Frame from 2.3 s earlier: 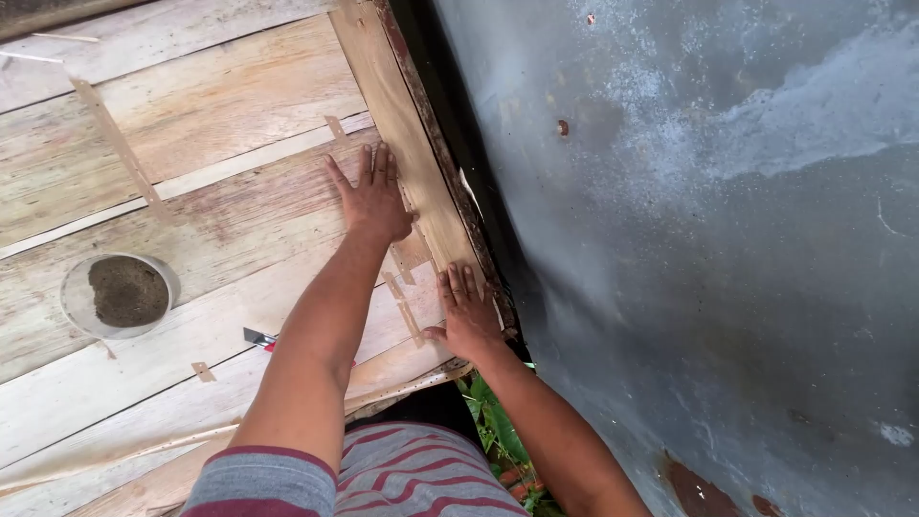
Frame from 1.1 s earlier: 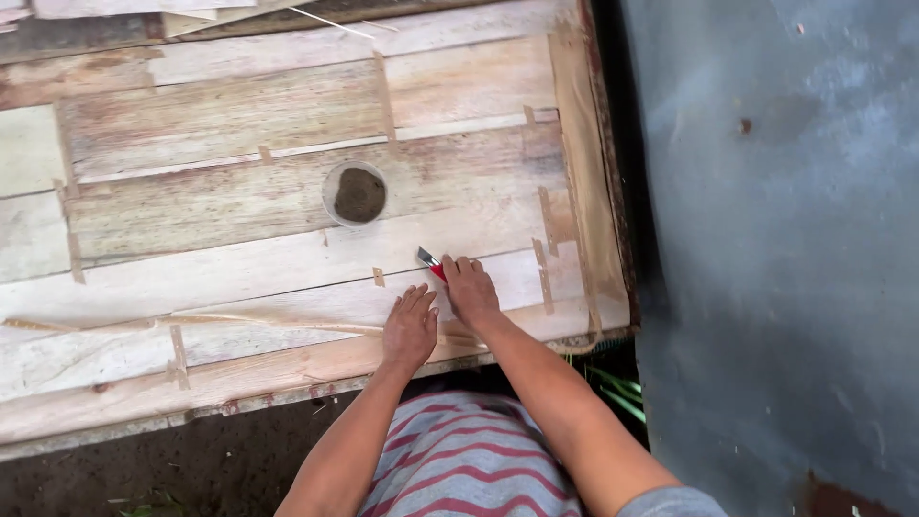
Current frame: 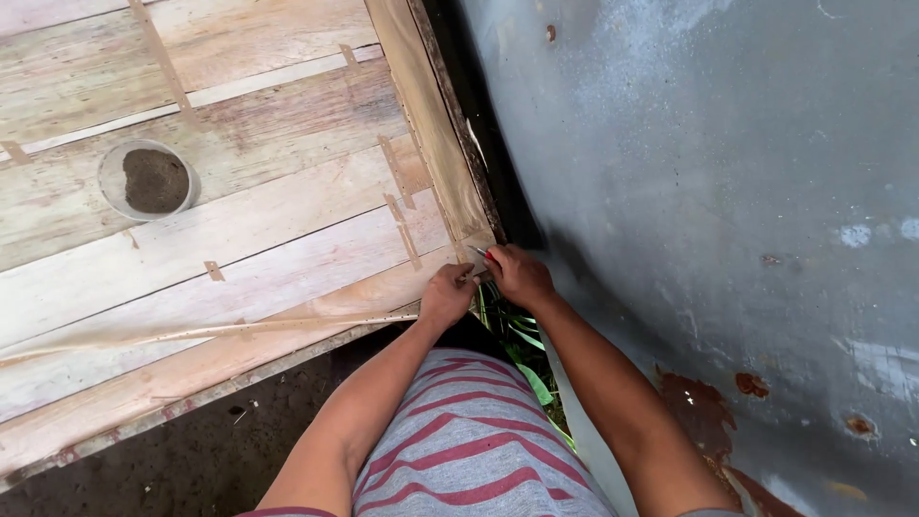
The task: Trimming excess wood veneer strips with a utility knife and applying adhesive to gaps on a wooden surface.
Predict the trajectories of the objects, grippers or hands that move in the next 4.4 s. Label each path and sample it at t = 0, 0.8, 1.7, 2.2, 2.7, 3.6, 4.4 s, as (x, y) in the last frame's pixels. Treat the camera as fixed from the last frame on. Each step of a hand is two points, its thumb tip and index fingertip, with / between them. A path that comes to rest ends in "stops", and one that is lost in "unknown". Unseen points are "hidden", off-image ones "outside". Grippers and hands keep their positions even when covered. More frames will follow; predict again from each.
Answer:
red utility knife: (491, 260) (507, 257) (481, 234) (462, 170) (432, 120) (434, 116) (435, 127)
long perforated brown paper tape strip: (201, 332) (188, 334) (138, 335) (126, 337) (144, 318) (153, 305) (119, 319)
left hand: (478, 280)/(472, 267) (462, 275)/(464, 271) (432, 270)/(433, 269) (373, 225)/(353, 202) (333, 157)/(306, 121) (350, 140)/(318, 96) (344, 146)/(296, 97)
right hand: (487, 262)/(490, 257) (493, 256)/(503, 260) (463, 242)/(481, 239) (441, 179)/(461, 177) (415, 136)/(440, 132) (421, 130)/(445, 126) (420, 129)/(444, 121)

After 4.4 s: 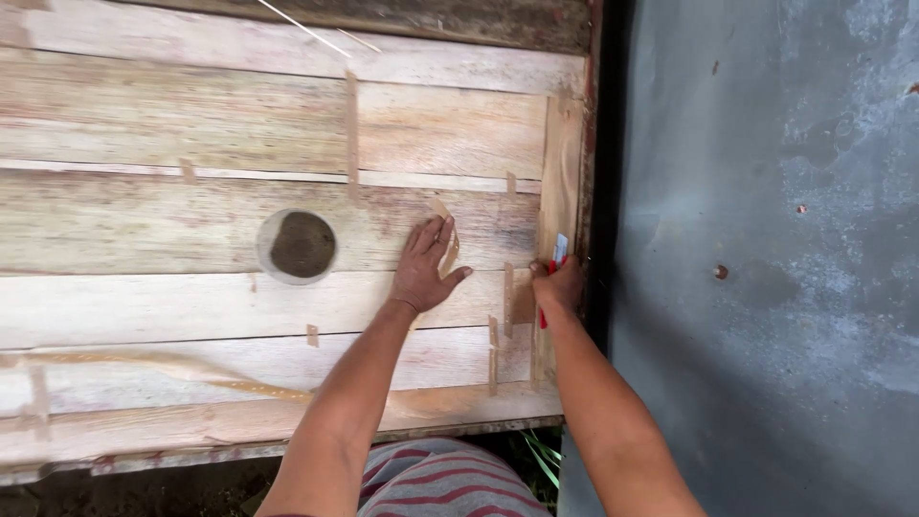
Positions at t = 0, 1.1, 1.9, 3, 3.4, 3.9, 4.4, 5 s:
red utility knife: (553, 274) (379, 390) (335, 350) (323, 324) (324, 317) (329, 323) (358, 341) (446, 400)
long perforated brown paper tape strip: (215, 378) (201, 425) (205, 410) (208, 395) (217, 399) (233, 407) (250, 414) (334, 406)
left hand: (472, 271)/(451, 219) (300, 359)/(274, 345) (223, 235)/(185, 197) (290, 314)/(304, 268) (292, 317)/(303, 271) (299, 319)/(302, 271) (304, 318)/(306, 271) (312, 309)/(301, 262)
right hand: (534, 262)/(557, 262) (346, 392)/(347, 376) (309, 329)/(322, 328) (298, 302)/(317, 303) (296, 293)/(314, 296) (300, 301)/(314, 307) (327, 323)/(339, 325) (416, 391)/(427, 390)

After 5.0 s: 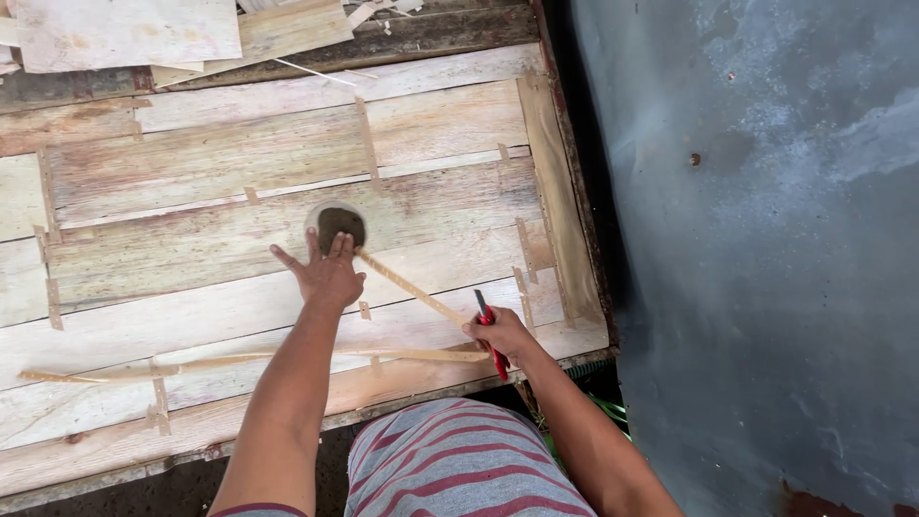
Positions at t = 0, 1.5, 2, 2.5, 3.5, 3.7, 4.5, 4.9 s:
red utility knife: (491, 333) (549, 237) (545, 194) (544, 201) (543, 193) (543, 197) (544, 192) (549, 187)
long perforated brown paper tape strip: (395, 353) (466, 277) (474, 242) (470, 247) (471, 239) (469, 238) (468, 247) (464, 252)
left hand: (362, 271)/(347, 237) (509, 90)/(505, 89) (504, 74)/(502, 72) (503, 77)/(500, 75) (499, 68)/(500, 62) (529, 108)/(532, 92) (533, 175)/(538, 157) (532, 188)/(540, 159)
right hand: (463, 329)/(473, 328) (531, 215)/(539, 220) (528, 175)/(535, 184) (530, 181)/(536, 190) (531, 178)/(535, 180) stops

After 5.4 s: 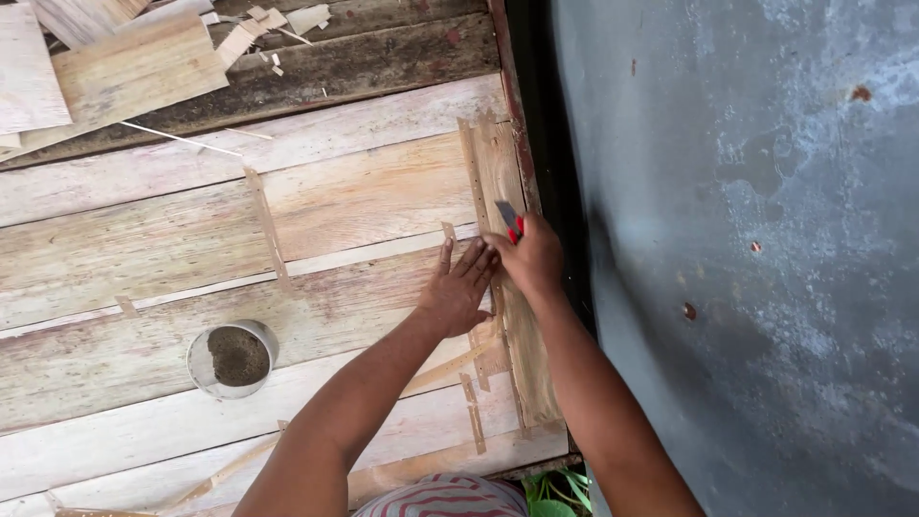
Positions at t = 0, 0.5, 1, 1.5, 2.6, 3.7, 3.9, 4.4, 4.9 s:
red utility knife: (517, 233) (499, 190) (493, 155) (484, 135) (484, 108) (491, 130) (494, 123) (491, 150) (505, 256)
long perforated brown paper tape strip: (416, 385) (421, 379) (425, 379) (435, 375) (287, 434) (335, 428) (332, 424) stops
left hand: (487, 319)/(494, 261) (491, 318)/(495, 260) (491, 317)/(497, 260) (494, 321)/(498, 262) (493, 321)/(498, 263) (495, 321)/(499, 262) (495, 321)/(500, 262) (497, 316)/(503, 278) (496, 310)/(503, 288)
right hand: (486, 235)/(518, 232) (477, 196)/(502, 193) (476, 160)/(495, 160) (469, 142)/(488, 139) (464, 129)/(482, 121) (470, 140)/(492, 137) (472, 133)/(492, 134) (472, 163)/(491, 160) (488, 263)/(508, 259)

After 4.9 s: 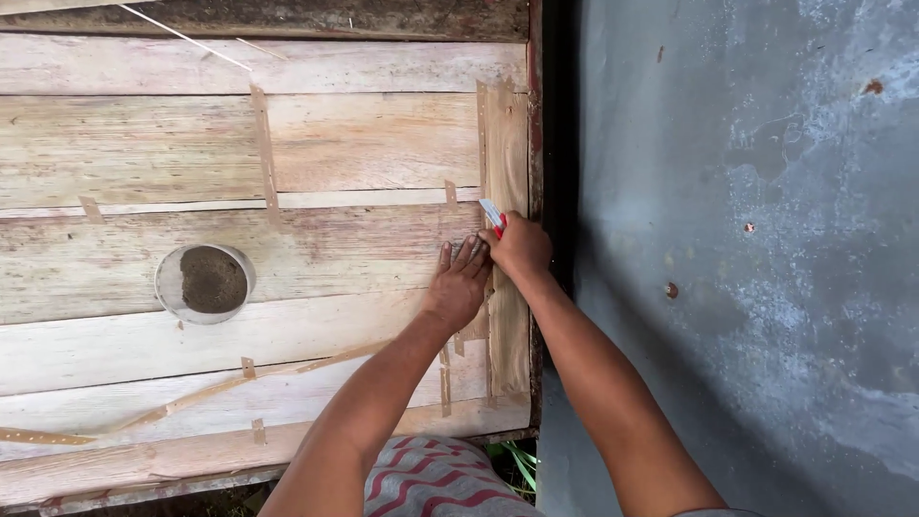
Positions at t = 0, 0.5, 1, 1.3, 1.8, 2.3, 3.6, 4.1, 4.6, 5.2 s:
red utility knife: (501, 228) (522, 248) (522, 235) (523, 225) (523, 222) (528, 222) (506, 206) (498, 204) (498, 201) (510, 211)
long perforated brown paper tape strip: (294, 369) (270, 382) (266, 381) (267, 381) (264, 376) (265, 376) (263, 374) (265, 375) (259, 377) (256, 377)
left hand: (482, 281)/(492, 261) (467, 262)/(480, 251) (472, 254)/(473, 239) (484, 261)/(484, 245) (457, 234)/(462, 219) (500, 274)/(498, 244) (483, 275)/(488, 263) (473, 276)/(483, 264) (474, 275)/(487, 263) (463, 298)/(479, 285)
right hand: (484, 233)/(503, 232) (522, 215)/(515, 233) (514, 234)/(517, 231) (519, 228)/(521, 221) (517, 224)/(520, 216) (511, 223)/(513, 215) (485, 214)/(509, 203) (480, 213)/(502, 202) (478, 210)/(503, 201) (486, 224)/(509, 210)

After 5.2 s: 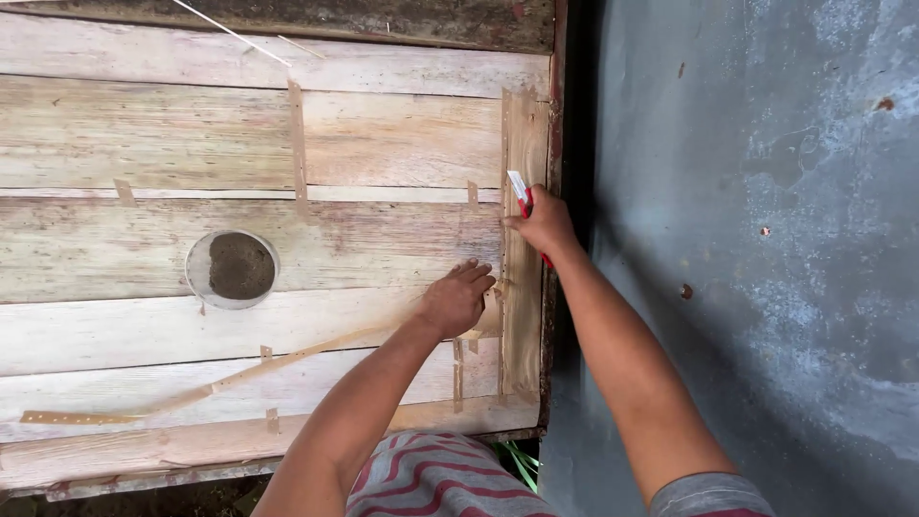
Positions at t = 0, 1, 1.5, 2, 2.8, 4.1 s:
red utility knife: (528, 210) (524, 179) (534, 117) (524, 91) (437, 133) (436, 137)
long perforated brown paper tape strip: (276, 362) (279, 361) (276, 360) (274, 365) (253, 367) (318, 334)
left hand: (480, 293)/(495, 281) (472, 289)/(483, 282) (470, 287)/(482, 279) (472, 290)/(484, 281) (412, 211)/(398, 178) (373, 149)/(350, 89)
right hand: (505, 222)/(527, 209) (506, 181)/(523, 178) (510, 124)/(532, 123) (503, 90)/(527, 91) (414, 140)/(428, 89) (418, 145)/(431, 87)

